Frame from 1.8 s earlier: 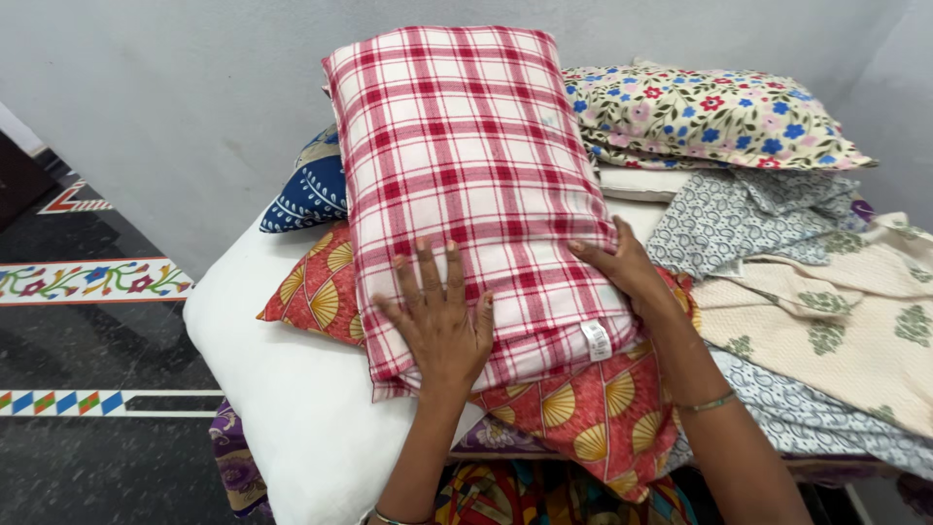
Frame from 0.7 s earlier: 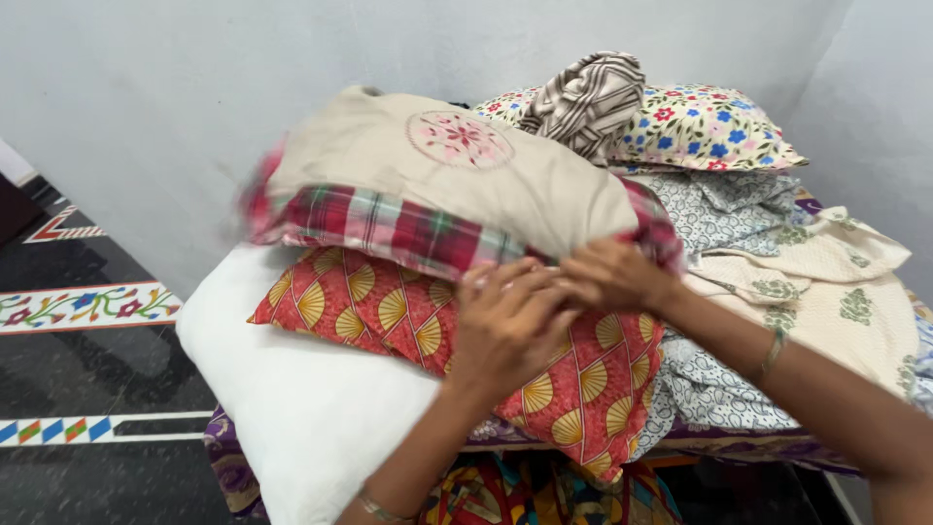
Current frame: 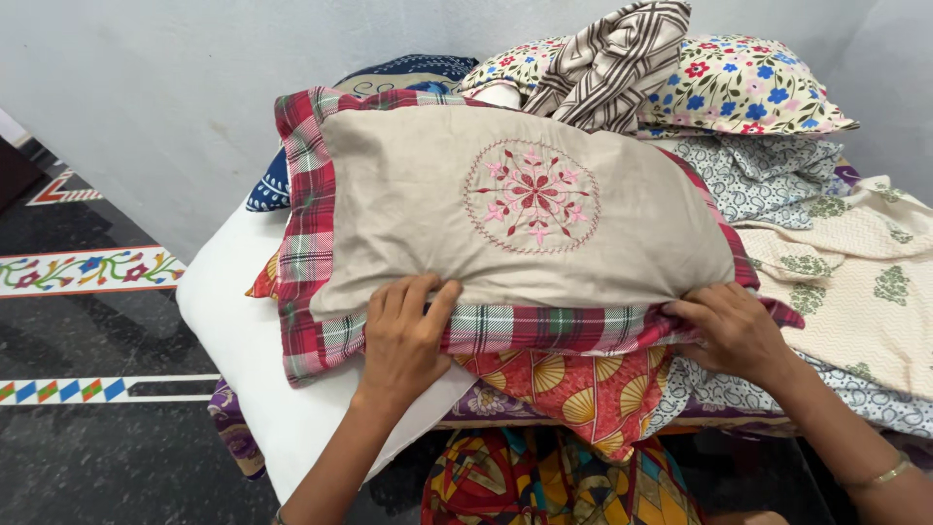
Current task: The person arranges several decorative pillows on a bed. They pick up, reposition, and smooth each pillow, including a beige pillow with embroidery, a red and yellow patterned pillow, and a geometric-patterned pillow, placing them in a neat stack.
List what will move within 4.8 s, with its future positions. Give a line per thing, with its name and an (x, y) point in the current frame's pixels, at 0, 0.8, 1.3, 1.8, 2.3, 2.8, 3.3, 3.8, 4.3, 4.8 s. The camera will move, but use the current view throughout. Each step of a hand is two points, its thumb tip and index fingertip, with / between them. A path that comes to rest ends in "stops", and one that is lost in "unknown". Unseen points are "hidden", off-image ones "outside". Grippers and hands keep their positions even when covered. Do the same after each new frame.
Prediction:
beige embroidered pillow with red plaid border and back: (518, 226) (488, 238) (507, 237) (495, 238) (514, 241) (498, 225) (377, 223) (385, 215) (394, 223) (383, 208)
left hand: (441, 333)/(454, 283) (586, 319)/(549, 250) (523, 258)/(470, 201) (485, 268)/(430, 218) (549, 374)/(500, 317) (466, 290)/(483, 263) (255, 279)/(250, 224) (481, 345)/(372, 314) (540, 401)/(436, 371) (433, 362)/(383, 312)
right hand: (672, 343)/(672, 306) (581, 262)/(563, 220) (641, 292)/(652, 242) (657, 266)/(685, 223) (634, 197)/(670, 163) (683, 188)/(699, 189) (585, 238)/(600, 235) (598, 231)/(616, 217) (624, 198)/(630, 210) (621, 264)/(634, 279)

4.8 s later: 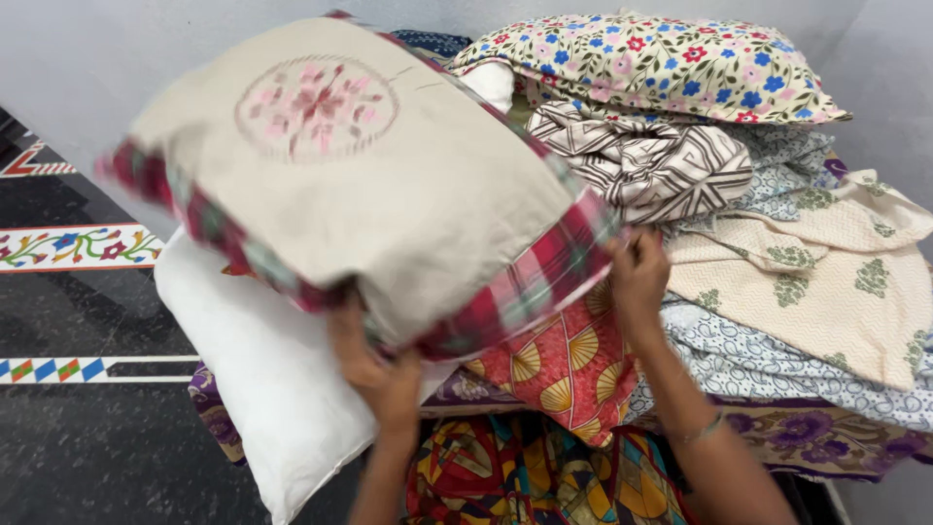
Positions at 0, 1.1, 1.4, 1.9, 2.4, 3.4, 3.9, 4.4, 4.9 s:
beige embroidered pillow with red plaid border and back: (364, 182) (397, 200) (403, 198) (409, 216) (419, 214) (415, 212) (402, 215) (409, 205) (406, 220)
left hand: (414, 342)/(362, 290) (426, 364)/(398, 322) (431, 347)/(414, 342) (377, 322)/(351, 282) (329, 286)/(307, 284) (337, 312)/(339, 317) (438, 328)/(400, 291) (405, 326)/(403, 325) (422, 322)/(401, 330)
right hand: (608, 247)/(620, 263) (534, 333)/(560, 275) (505, 343)/(510, 328) (510, 356)/(519, 343) (456, 262)/(464, 243) (445, 264)/(442, 231) (463, 281)/(461, 273) (499, 245)/(491, 220) (522, 224)/(523, 223)

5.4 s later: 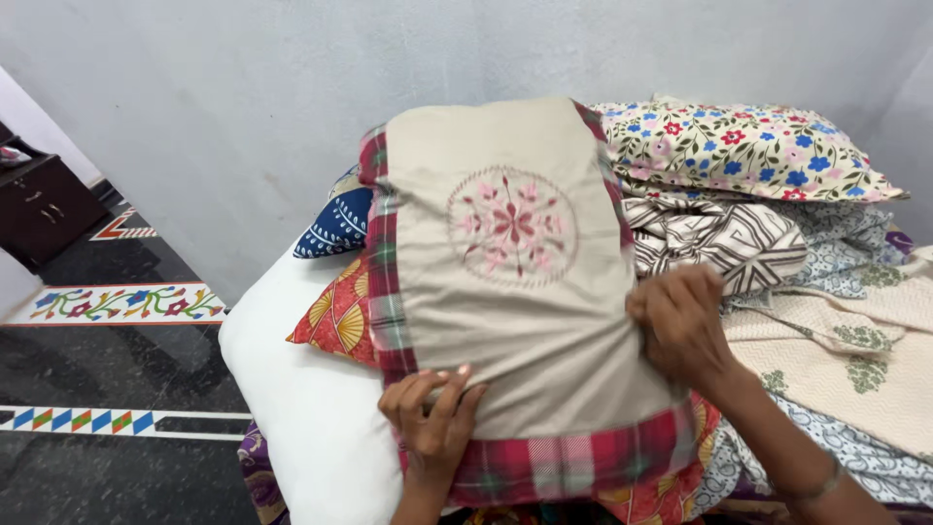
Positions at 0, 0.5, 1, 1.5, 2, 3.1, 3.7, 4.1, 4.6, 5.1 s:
beige embroidered pillow with red plaid border and back: (518, 292) (522, 298) (510, 299) (489, 279) (489, 296) (520, 298) (514, 311) (516, 311) (516, 318) (508, 316)
left hand: (475, 380)/(461, 369) (476, 379)/(465, 371) (455, 391)/(450, 395) (459, 422)/(462, 428) (462, 411)/(460, 417) (581, 415)/(567, 418) (397, 334)/(388, 351) (377, 343)/(379, 350) (387, 318)/(370, 319) (376, 331)/(374, 333)
right hand: (617, 327)/(618, 325) (616, 361)/(613, 360) (528, 410)/(535, 372) (541, 446)/(547, 437) (605, 399)/(596, 375) (617, 371)/(615, 373) (612, 328)/(615, 318) (583, 333)/(584, 324) (579, 333)/(579, 322) (574, 330)/(578, 317)

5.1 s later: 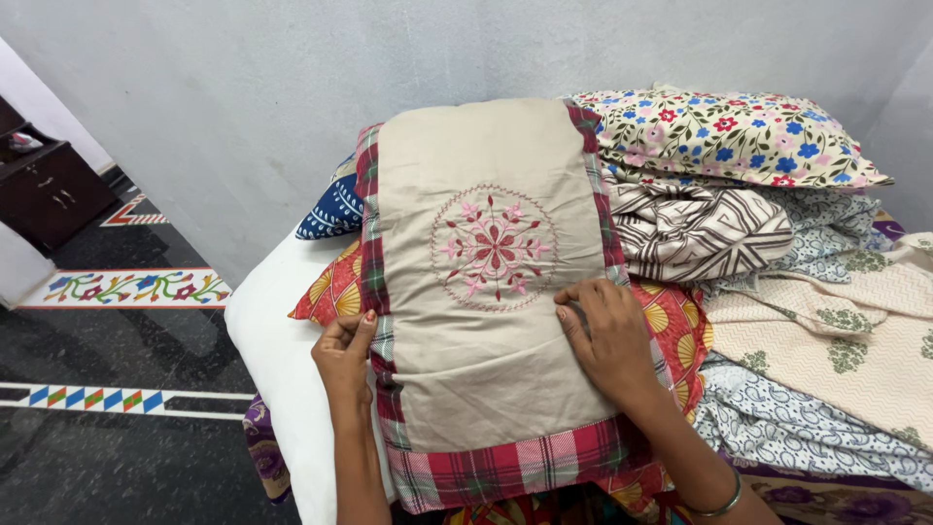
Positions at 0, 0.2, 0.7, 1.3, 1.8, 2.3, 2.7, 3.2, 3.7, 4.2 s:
beige embroidered pillow with red plaid border and back: (499, 299) (495, 300) (504, 302) (514, 299) (511, 307) (512, 303) (517, 306) (500, 246) (549, 277) (549, 279)
left hand: (370, 315)/(368, 317) (373, 320)/(364, 309) (374, 332)/(371, 320) (504, 345)/(482, 277) (515, 371)/(478, 283) (425, 286)/(413, 260) (427, 245)/(370, 229) (429, 316)/(416, 275) (499, 308)/(486, 267) (485, 284)/(442, 232)
right hand: (561, 311)/(565, 299) (532, 304)/(537, 274) (485, 197)/(500, 142) (500, 190)/(505, 146) (601, 266)/(604, 243) (598, 316)/(630, 270) (602, 309)/(615, 276) (636, 148)/(630, 123) (484, 278)/(482, 219) (589, 261)/(616, 215)

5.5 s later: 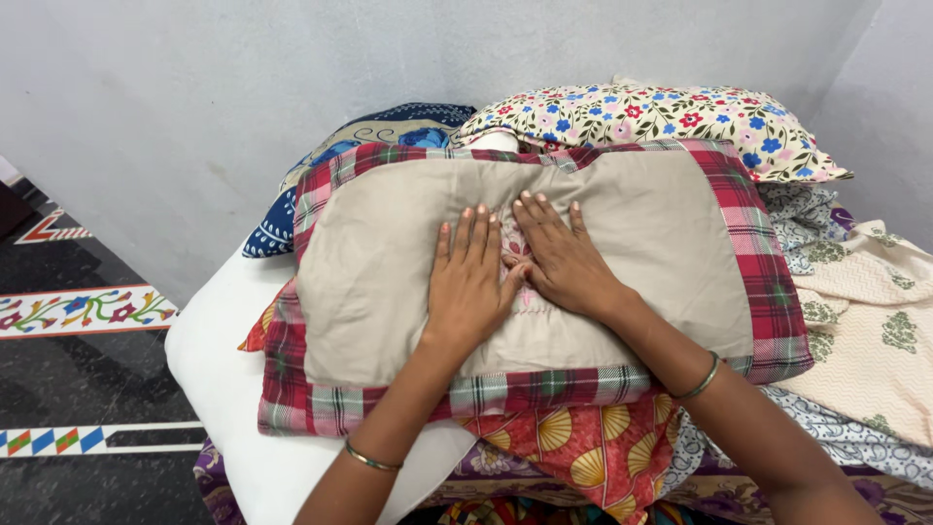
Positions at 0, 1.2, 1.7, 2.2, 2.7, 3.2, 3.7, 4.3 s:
beige embroidered pillow with red plaid border and back: (532, 280) (677, 259) (681, 282) (714, 293) (633, 331) hidden (747, 215) (759, 200)
left hand: (528, 266)/(491, 213) (532, 273)/(497, 218) (526, 282)/(493, 230) (552, 387)/(505, 304) (467, 382)/(504, 328) (470, 242)/(481, 206) (562, 257)/(542, 222) (553, 285)/(537, 278)
right hand: (514, 258)/(522, 202) (585, 293)/(594, 231) (531, 292)/(535, 227) (567, 216)/(589, 152) (590, 225)/(603, 196) (708, 148)/(715, 158) (820, 203)/(840, 194) (600, 252)/(590, 212)

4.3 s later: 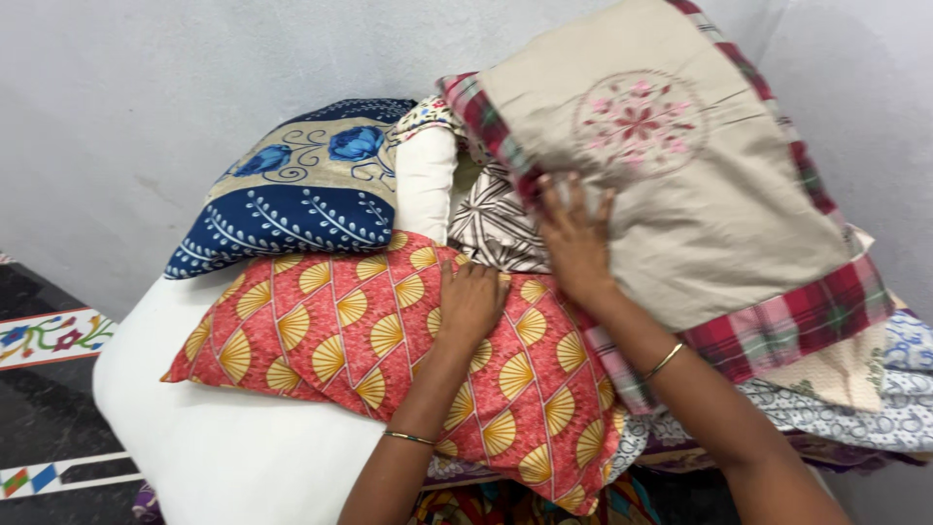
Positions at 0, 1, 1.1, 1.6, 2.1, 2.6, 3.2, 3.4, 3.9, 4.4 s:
beige embroidered pillow with red plaid border and back: (663, 197) (614, 224) stops
brown and white geometric pillowcase: (493, 222) (493, 219) (490, 220) (466, 194) (404, 202) (309, 279) (312, 290) (307, 288) (319, 287) (320, 299)
left hand: (507, 283)/(491, 277) (487, 272)/(483, 259) (476, 262)/(470, 245) (524, 282)/(466, 225) (352, 280)/(361, 268) (112, 351)/(117, 340) (437, 309)/(369, 264) (440, 311)/(386, 258) (441, 319)/(400, 264) (435, 326)/(407, 273)
right hand: (550, 246)/(537, 207) (534, 250)/(530, 242) (538, 230)/(530, 222) (473, 124)/(459, 119) (419, 157)/(432, 138) (486, 223)/(484, 202) (473, 286)/(470, 209) (465, 275)/(475, 208) (490, 243)/(489, 243) (456, 344)/(457, 317)

